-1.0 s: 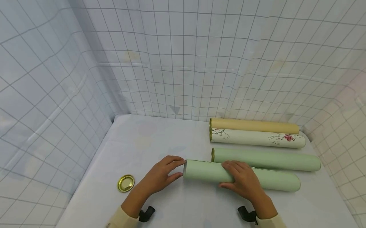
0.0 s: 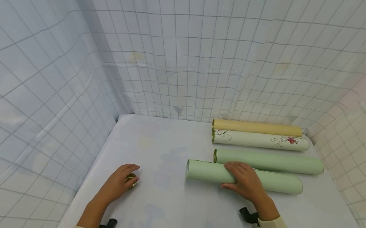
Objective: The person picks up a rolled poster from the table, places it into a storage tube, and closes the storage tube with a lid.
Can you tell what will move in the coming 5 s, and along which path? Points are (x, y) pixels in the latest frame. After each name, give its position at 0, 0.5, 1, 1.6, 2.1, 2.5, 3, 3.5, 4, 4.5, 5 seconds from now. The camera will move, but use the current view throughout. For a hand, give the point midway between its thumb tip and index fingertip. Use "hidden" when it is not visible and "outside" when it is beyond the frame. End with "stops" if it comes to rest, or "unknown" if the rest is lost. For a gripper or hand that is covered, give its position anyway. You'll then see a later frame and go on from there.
light green storage tube: (245, 177) (245, 177) (245, 177) (245, 177) (245, 178) (245, 178) (245, 179) (245, 179) (252, 178) (273, 178) (274, 177)
round gold lid: (130, 181) (130, 181) (130, 181) (154, 171) (181, 169) (187, 169) (186, 171) (186, 173) (195, 175) (214, 170) (216, 169)
left hand: (134, 174) (132, 178) (132, 179) (154, 171) (179, 168) (184, 168) (184, 171) (184, 171) (181, 172) (160, 166) (150, 167)
right hand: (217, 176) (217, 176) (217, 176) (217, 176) (217, 177) (217, 178) (216, 179) (216, 179) (223, 179) (241, 177) (247, 174)

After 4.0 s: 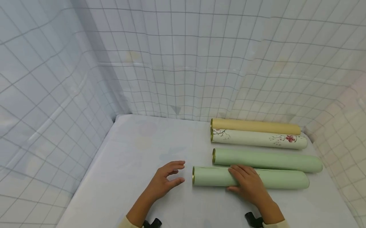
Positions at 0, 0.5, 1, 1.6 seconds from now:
light green storage tube: (251, 178) (272, 178) stops
round gold lid: (193, 175) (213, 170) stops
left hand: (179, 173) (158, 167) (148, 168) (136, 168)
right hand: (222, 179) (240, 176) (246, 174) (254, 170)

